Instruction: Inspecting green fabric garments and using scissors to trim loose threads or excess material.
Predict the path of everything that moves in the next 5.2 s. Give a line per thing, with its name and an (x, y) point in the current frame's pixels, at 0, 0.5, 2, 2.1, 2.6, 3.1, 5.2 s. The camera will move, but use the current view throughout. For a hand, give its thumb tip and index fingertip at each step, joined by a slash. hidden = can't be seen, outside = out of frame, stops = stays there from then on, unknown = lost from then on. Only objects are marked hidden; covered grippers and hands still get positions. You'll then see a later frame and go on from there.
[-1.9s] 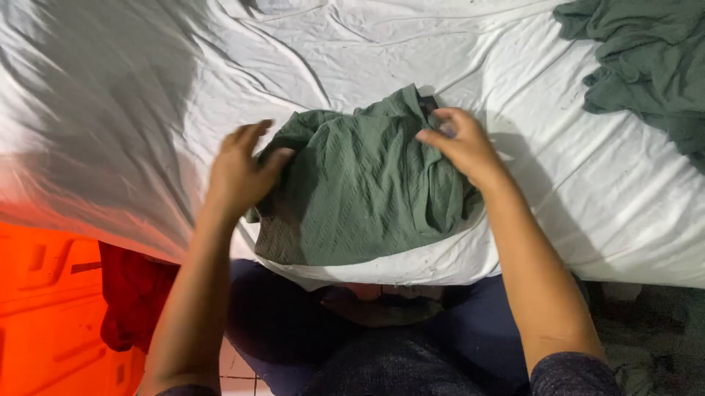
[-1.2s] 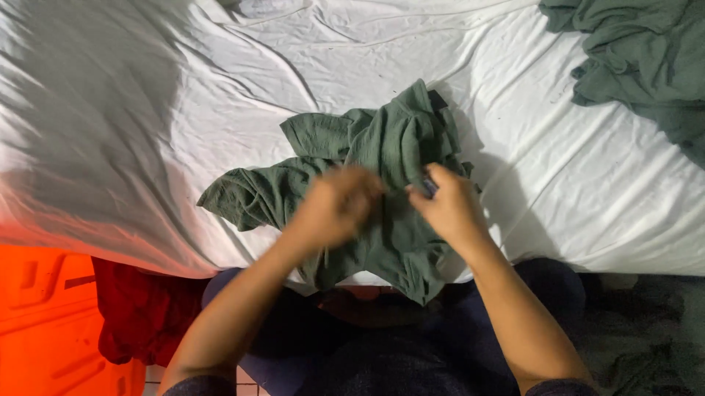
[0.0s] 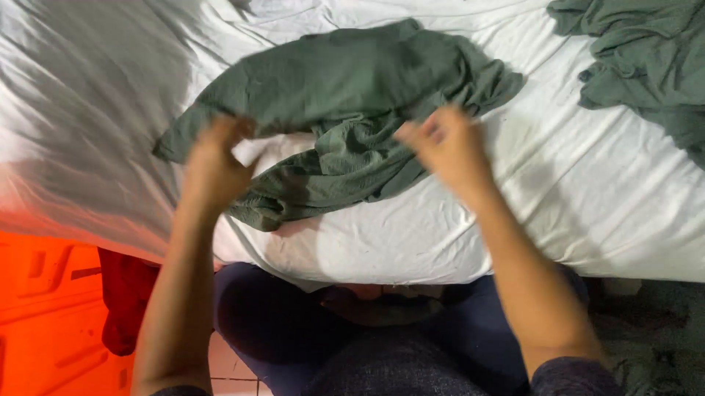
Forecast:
green textured shirt: (352, 110) (374, 124) (376, 109) (373, 98) (374, 94) (371, 142) (334, 8)
small thread snips with blue handle: (434, 132) (495, 103) (437, 173) (517, 142) (444, 172) (496, 133) hidden
left hand: (257, 152)/(246, 123) (362, 218)/(362, 197) (347, 178)/(342, 161) (345, 169)/(338, 153) (322, 112)/(319, 109) (283, 176)/(264, 173) outside
right hand: (407, 128)/(429, 123) (469, 109)/(475, 101) (418, 166)/(425, 161) (476, 137)/(483, 138) (436, 167)/(440, 160) (463, 137)/(484, 130) outside

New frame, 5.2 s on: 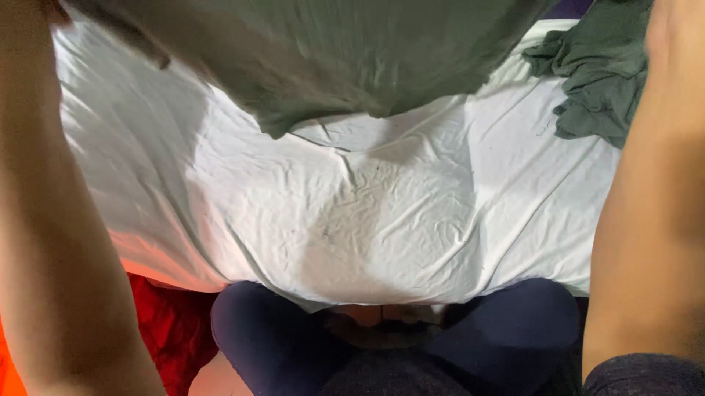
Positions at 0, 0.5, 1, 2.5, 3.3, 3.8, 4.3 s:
green textured shirt: (342, 55) (366, 165) (372, 166) (375, 149) (379, 151) (372, 150) (371, 150)
small thread snips with blue handle: hidden (515, 203) (521, 206) (426, 160) (431, 164) (410, 197) (403, 183)
left hand: (83, 41)/(81, 8) (241, 211)/(223, 198) (263, 217)/(256, 201) (392, 165)/(396, 165) (392, 167)/(394, 173) (389, 167)/(390, 174) (390, 168)/(391, 178)
right hand: outside (493, 203)/(490, 199) (507, 214)/(493, 204) (407, 174)/(407, 164) (412, 173)/(413, 165) (412, 190)/(402, 200) (406, 180)/(401, 191)

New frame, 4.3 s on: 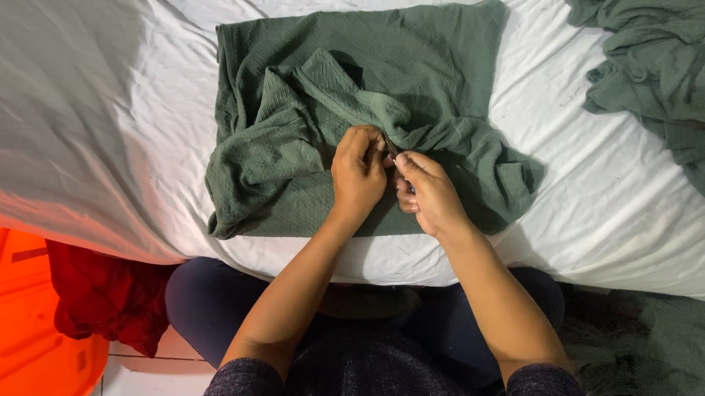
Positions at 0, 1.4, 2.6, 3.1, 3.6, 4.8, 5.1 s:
small thread snips with blue handle: (394, 156) (431, 137) (380, 64) (431, 181) (365, 130) (325, 139) (376, 167)
left hand: (381, 138)/(381, 150) (312, 146)/(299, 152) (298, 118)/(290, 124) (277, 115)/(262, 100) (272, 117)/(277, 97) (287, 131)/(285, 113) (279, 124)/(281, 108)
right hand: (399, 153)/(391, 166) (419, 138)/(425, 128) (366, 66)/(366, 77) (408, 201)/(415, 203) (343, 131)/(341, 123) (301, 121)/(302, 121) (356, 171)/(350, 176)

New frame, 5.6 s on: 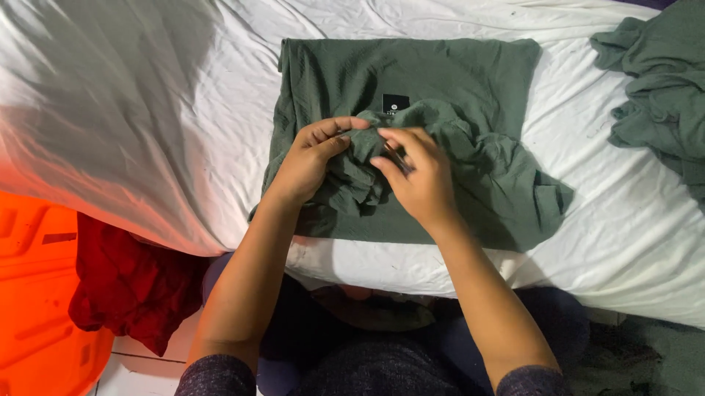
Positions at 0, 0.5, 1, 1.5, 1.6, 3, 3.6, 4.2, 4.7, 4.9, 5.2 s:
green textured shirt: (408, 132) (407, 138) (406, 137) (407, 133) (405, 133) (405, 134) (405, 133) (402, 141) (407, 140) (406, 145) (407, 147)
small thread snips with blue handle: (397, 158) (410, 176) (416, 173) (421, 141) (428, 148) (405, 166) (437, 158) (486, 117) (488, 192) (454, 212) (484, 198)
left hand: (342, 140)/(359, 126) (350, 143)/(353, 99) (358, 152)/(347, 131) (359, 193)/(373, 190) (370, 170)/(373, 157) (378, 170)/(376, 166) (370, 167)/(370, 162) (333, 129)/(345, 110) (344, 200)/(345, 163) (335, 199)/(325, 191) (356, 202)/(347, 171)
right hand: (373, 158)/(381, 134) (382, 178)/(398, 154) (394, 178)/(399, 178) (395, 146)/(410, 141) (402, 152)/(408, 152) (399, 160)/(400, 161) (426, 147)/(422, 155) (471, 115)/(481, 107) (459, 199)/(466, 179) (447, 218)/(444, 204) (465, 202)/(475, 198)

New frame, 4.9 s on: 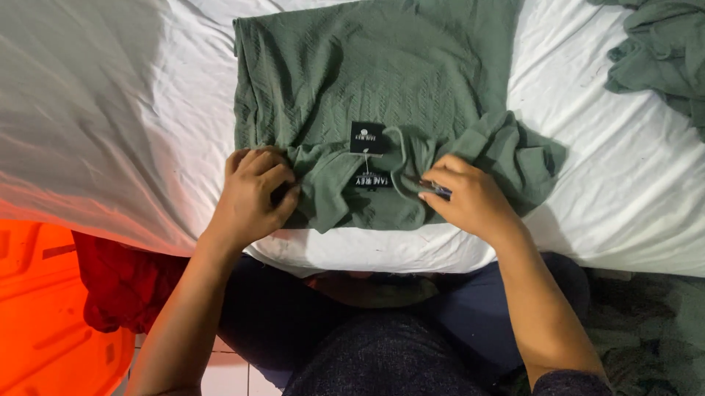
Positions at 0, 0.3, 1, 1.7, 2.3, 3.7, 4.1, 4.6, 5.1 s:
green textured shirt: (380, 121) (380, 124) (379, 120) (383, 121) (380, 113) (617, 48) stops
small thread snips with blue handle: (434, 188) (462, 171) (480, 207) (453, 154) (457, 175) (692, 212) (576, 278) (595, 353) outside
green textured shirt: hidden hidden hidden hidden hidden hidden hidden (592, 388) outside
left hand: (304, 189)/(293, 183) (321, 191)/(309, 160) (282, 211)/(299, 174) (347, 223)/(354, 149) (275, 183)/(285, 144) (462, 152)/(476, 129) (412, 226)/(429, 214) (534, 342)/(579, 342) outside/(638, 376)
right hand: (427, 194)/(423, 181) (443, 177)/(452, 171) (476, 212)/(468, 188) (435, 148)/(438, 150) (448, 188)/(445, 167) (693, 188)/(658, 198) (566, 258)/(570, 261) (588, 344)/(597, 347) outside

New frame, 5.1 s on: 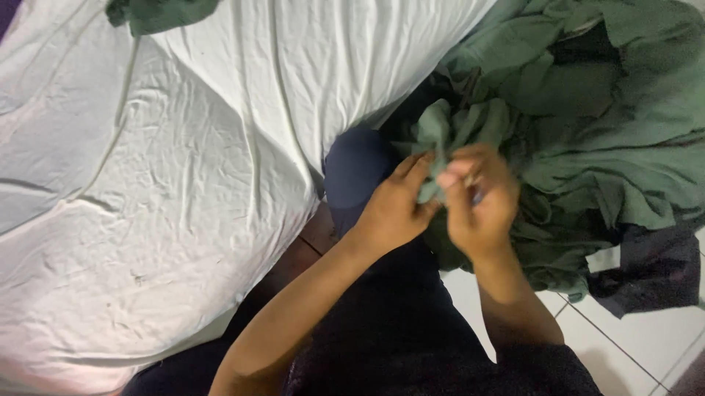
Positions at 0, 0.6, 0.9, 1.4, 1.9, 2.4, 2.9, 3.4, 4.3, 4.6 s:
small thread snips with blue handle: (474, 187) (400, 155) (217, 79) (113, 144) (125, 97) (143, 143) (201, 116) (167, 104) (61, 67) (133, 160)
green textured shirt: (468, 148) (126, 144) outside (7, 229) (58, 213) (53, 195) (74, 212) (41, 246) (24, 226) (64, 201)
left hand: (440, 198)/(436, 151) outside outside (77, 282)/outside outside (122, 247)/(18, 229) outside outside outside (75, 234)/(22, 213)
right hand: (436, 175)/(448, 176) (382, 155)/(376, 142) (167, 94)/(153, 66) (103, 175)/(90, 132) (108, 108)/(106, 88) (136, 172)/(121, 145) (200, 126)/(198, 120) (157, 252)/(118, 189) (32, 81)/(35, 84) (126, 190)/(110, 153)

